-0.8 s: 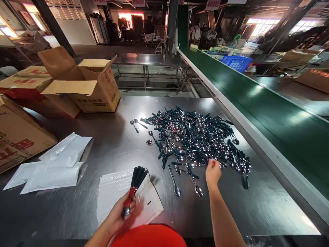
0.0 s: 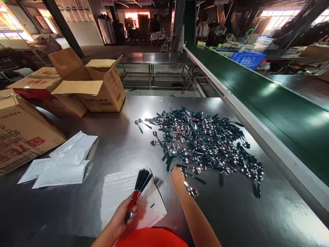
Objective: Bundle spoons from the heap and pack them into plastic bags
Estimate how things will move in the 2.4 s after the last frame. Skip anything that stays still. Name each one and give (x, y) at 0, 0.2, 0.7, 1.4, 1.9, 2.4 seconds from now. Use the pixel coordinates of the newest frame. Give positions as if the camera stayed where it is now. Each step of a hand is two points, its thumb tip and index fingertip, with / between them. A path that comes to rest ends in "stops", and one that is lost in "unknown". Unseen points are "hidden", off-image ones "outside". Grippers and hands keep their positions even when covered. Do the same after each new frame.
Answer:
bundle of dark-handled spoons: (137, 193) (134, 196) (138, 192) (134, 192) (163, 188) (162, 194)
left hand: (136, 190)/(137, 203) (134, 192)/(134, 204) (136, 189)/(137, 202) (132, 188)/(134, 201) (159, 186)/(162, 189) (161, 200)/(157, 198)

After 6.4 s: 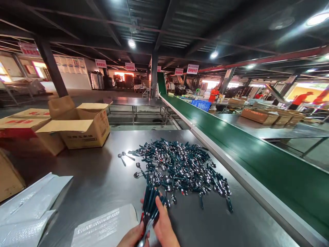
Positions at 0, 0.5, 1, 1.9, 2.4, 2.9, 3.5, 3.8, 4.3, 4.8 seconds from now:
bundle of dark-handled spoons: (150, 213) (147, 220) (145, 225) (133, 224) (135, 227) (136, 228) (135, 229) (135, 232) (135, 237) (135, 237)
right hand: (159, 196)/(153, 193) (146, 223)/(140, 206) (139, 229)/(136, 215) (148, 211)/(151, 215) (148, 212)/(147, 213) (146, 215)/(144, 211) (143, 211)/(145, 210) (149, 213)/(146, 218) (142, 220)/(139, 217) (147, 214)/(150, 216)

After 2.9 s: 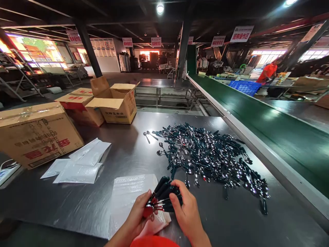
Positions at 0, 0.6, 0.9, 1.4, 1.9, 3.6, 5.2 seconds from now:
bundle of dark-handled spoons: (161, 197) (160, 197) (160, 199) (161, 203) (159, 202) (184, 209) (192, 207)
white plastic bag: (135, 204) (135, 204) (135, 204) (135, 204) (135, 204) (141, 194) (147, 218)
left hand: (152, 189)/(155, 199) (152, 189)/(154, 199) (153, 191)/(155, 201) (155, 193)/(154, 205) (147, 188)/(152, 197) (164, 211)/(166, 209) (173, 203)/(175, 206)
right hand: (172, 190)/(170, 186) (169, 186)/(170, 186) (174, 189)/(171, 192) (167, 192)/(164, 190) (170, 188)/(173, 190) (194, 206)/(194, 213) (201, 210)/(200, 210)

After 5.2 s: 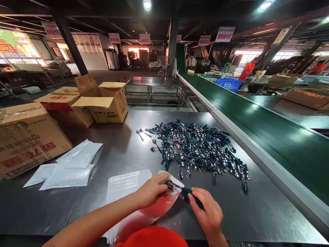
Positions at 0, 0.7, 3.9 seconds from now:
white plastic bag: (144, 208) (170, 185) (152, 203)
left hand: (168, 192)/(169, 195) (173, 205)/(180, 202) (157, 177)/(162, 183)
right hand: (192, 194)/(192, 194) (182, 200)/(183, 171) (177, 188)/(172, 182)

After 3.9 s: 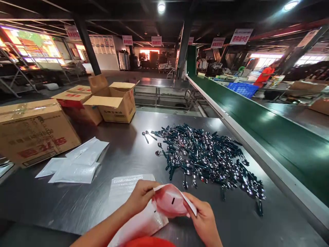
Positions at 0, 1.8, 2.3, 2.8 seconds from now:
white plastic bag: (154, 213) (106, 161) stops

